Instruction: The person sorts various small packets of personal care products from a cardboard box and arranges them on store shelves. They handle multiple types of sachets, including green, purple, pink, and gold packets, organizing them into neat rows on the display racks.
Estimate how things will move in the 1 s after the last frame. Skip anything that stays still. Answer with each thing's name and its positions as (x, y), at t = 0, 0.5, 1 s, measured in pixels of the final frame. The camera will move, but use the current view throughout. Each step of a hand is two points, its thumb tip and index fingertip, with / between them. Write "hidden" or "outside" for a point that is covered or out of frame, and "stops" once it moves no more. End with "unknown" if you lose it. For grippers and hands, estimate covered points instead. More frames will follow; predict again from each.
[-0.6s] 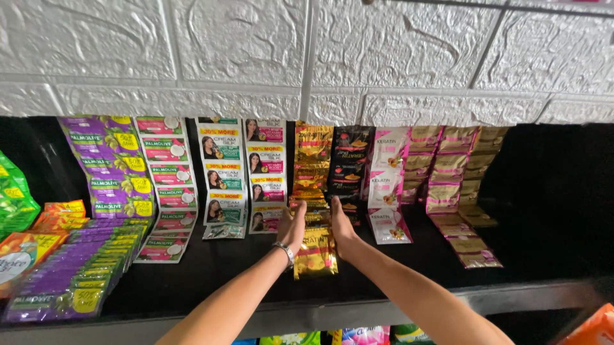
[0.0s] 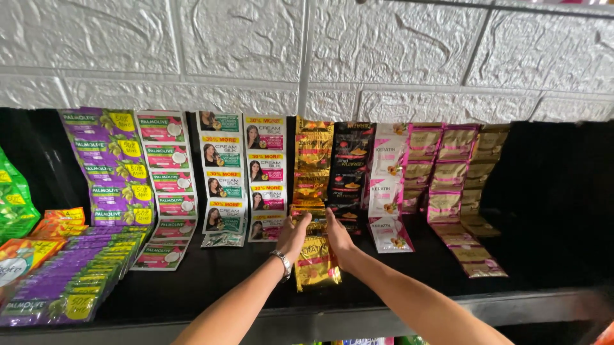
left hand: (309, 213)/(287, 216) (298, 213)/(277, 196) outside
right hand: (329, 209)/(331, 210) (340, 196)/(343, 206) outside

